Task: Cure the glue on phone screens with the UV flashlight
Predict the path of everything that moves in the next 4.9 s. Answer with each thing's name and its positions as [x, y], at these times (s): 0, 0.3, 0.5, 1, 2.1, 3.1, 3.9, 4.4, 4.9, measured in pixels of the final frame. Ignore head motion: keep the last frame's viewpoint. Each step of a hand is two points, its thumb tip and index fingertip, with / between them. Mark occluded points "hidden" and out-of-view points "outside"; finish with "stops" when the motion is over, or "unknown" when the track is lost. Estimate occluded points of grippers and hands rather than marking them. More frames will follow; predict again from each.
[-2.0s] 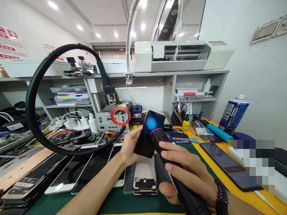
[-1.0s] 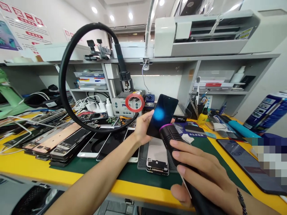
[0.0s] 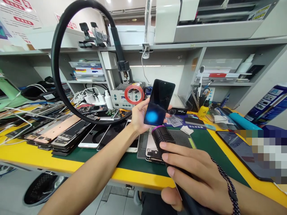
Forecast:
black phone screen with flex cable: [159, 103] [158, 102] [157, 101] [157, 101] [154, 99] [159, 99] [149, 97] [145, 94] [144, 95]
black UV flashlight with purple ring: [177, 173] [178, 174] [177, 176] [175, 178] [182, 169] [171, 170] [190, 159] [185, 150] [182, 142]
left hand: [151, 98]/[168, 102] [148, 97]/[166, 100] [148, 97]/[166, 99] [147, 96]/[164, 97] [144, 95]/[162, 95] [146, 95]/[169, 97] [138, 91]/[159, 88] [131, 89]/[156, 85] [131, 89]/[154, 84]
right hand: [163, 196]/[171, 174] [165, 191]/[170, 174] [163, 186]/[167, 173] [170, 199]/[170, 178] [169, 163]/[169, 160] [161, 176]/[161, 185] [174, 145]/[175, 149] unknown

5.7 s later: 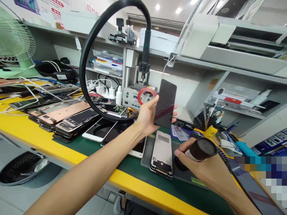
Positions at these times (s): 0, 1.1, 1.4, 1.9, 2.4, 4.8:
black phone screen with flex cable: [165, 104] [168, 114] [173, 112] [170, 107] [168, 108] [178, 120]
black UV flashlight with purple ring: [193, 155] [193, 164] [193, 161] [189, 163] [191, 163] hidden
left hand: [160, 96]/[174, 102] [179, 111]/[169, 114] [183, 111]/[170, 110] [182, 109]/[167, 105] [179, 106]/[165, 106] [170, 115]/[189, 117]
right hand: [177, 149]/[183, 151] [174, 156]/[174, 134] [174, 154]/[175, 135] [173, 156]/[173, 136] [174, 156]/[174, 139] unknown

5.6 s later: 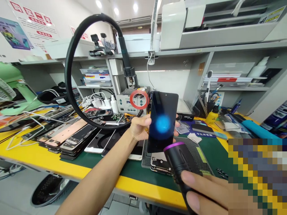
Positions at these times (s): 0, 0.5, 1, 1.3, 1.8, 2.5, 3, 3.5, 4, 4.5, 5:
black phone screen with flex cable: [163, 117] [164, 117] [163, 124] [165, 127] [166, 126] [169, 118] [167, 113] [159, 112] [154, 114] [154, 115] [156, 112]
black UV flashlight with purple ring: hidden [230, 170] [209, 175] [213, 175] [217, 174] [230, 171] [217, 164] [219, 162] [172, 153] [171, 151] [158, 168]

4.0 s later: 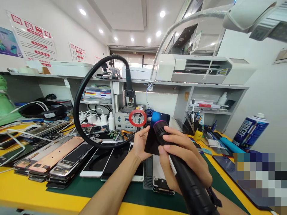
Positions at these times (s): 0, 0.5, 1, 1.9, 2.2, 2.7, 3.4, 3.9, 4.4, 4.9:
black phone screen with flex cable: [156, 134] [156, 135] [158, 132] [154, 128] [153, 127] [152, 125] [152, 125] [150, 123] [148, 123] [146, 123]
black UV flashlight with purple ring: [180, 167] [179, 166] [170, 182] [159, 201] [160, 201] [168, 196] [162, 196] [176, 191] [179, 134] [169, 133]
left hand: [151, 127]/[161, 128] [152, 128]/[163, 129] [150, 127]/[165, 131] [145, 124]/[159, 127] [144, 123]/[160, 126] [142, 121]/[159, 122] [142, 121]/[158, 121] [143, 120]/[156, 122] [144, 119]/[152, 121] [143, 119]/[150, 120]
right hand: [163, 154]/[165, 151] [162, 156]/[164, 152] [159, 173]/[155, 172] [152, 195]/[148, 203] [151, 194]/[147, 200] [156, 185]/[155, 193] [152, 194]/[150, 203] [163, 176]/[163, 181] [171, 127]/[173, 134] [162, 127]/[164, 129]

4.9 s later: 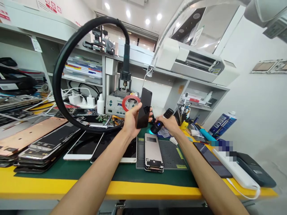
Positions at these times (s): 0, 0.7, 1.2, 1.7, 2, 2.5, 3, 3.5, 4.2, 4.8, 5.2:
black phone screen with flex cable: [144, 108] [140, 106] [141, 107] [142, 107] [141, 106] [141, 107] [146, 109] [154, 110] [175, 105] [178, 105] [178, 106]
black UV flashlight with purple ring: [162, 121] [154, 120] [153, 120] [154, 119] [159, 116] [155, 118] [154, 118] [159, 117] stops
left hand: [142, 103]/[149, 105] [138, 100]/[146, 104] [139, 101]/[147, 105] [139, 102]/[147, 105] [139, 101]/[147, 105] [138, 102]/[147, 105] [144, 104]/[152, 108] [156, 109]/[153, 102] [138, 98]/[148, 95] [155, 112]/[150, 100] [158, 116]/[155, 102]
right hand: [157, 115]/[157, 117] [151, 124]/[150, 121] [151, 121]/[150, 118] [152, 119]/[153, 119] [158, 113]/[158, 115] [154, 116]/[154, 117] [157, 114]/[158, 116] [152, 121]/[153, 115] [181, 111]/[169, 105] [186, 110]/[169, 107] [187, 112]/[170, 107]

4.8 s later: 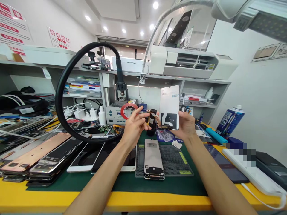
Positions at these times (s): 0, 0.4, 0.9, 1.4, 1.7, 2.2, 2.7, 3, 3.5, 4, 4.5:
black phone screen with flex cable: [170, 108] [169, 109] [161, 114] [153, 119] [151, 120] [148, 117] [159, 117] [157, 116] [153, 118] [137, 118] [137, 118]
left hand: [147, 118]/[143, 106] [150, 122]/[147, 108] [149, 120]/[156, 112] [149, 124]/[153, 123] [148, 125]/[151, 120] [150, 117]/[151, 113] [155, 116]/[150, 117] [154, 116]/[147, 121] unknown
right hand: [177, 112]/[162, 110] [178, 113]/[162, 110] [171, 117]/[154, 116] [164, 117]/[148, 122] [160, 117]/[146, 122] [156, 120]/[151, 123] [154, 125]/[160, 129] [151, 127]/[159, 132] [154, 121]/[155, 129] [145, 143]/[141, 140] [137, 146]/[135, 138]

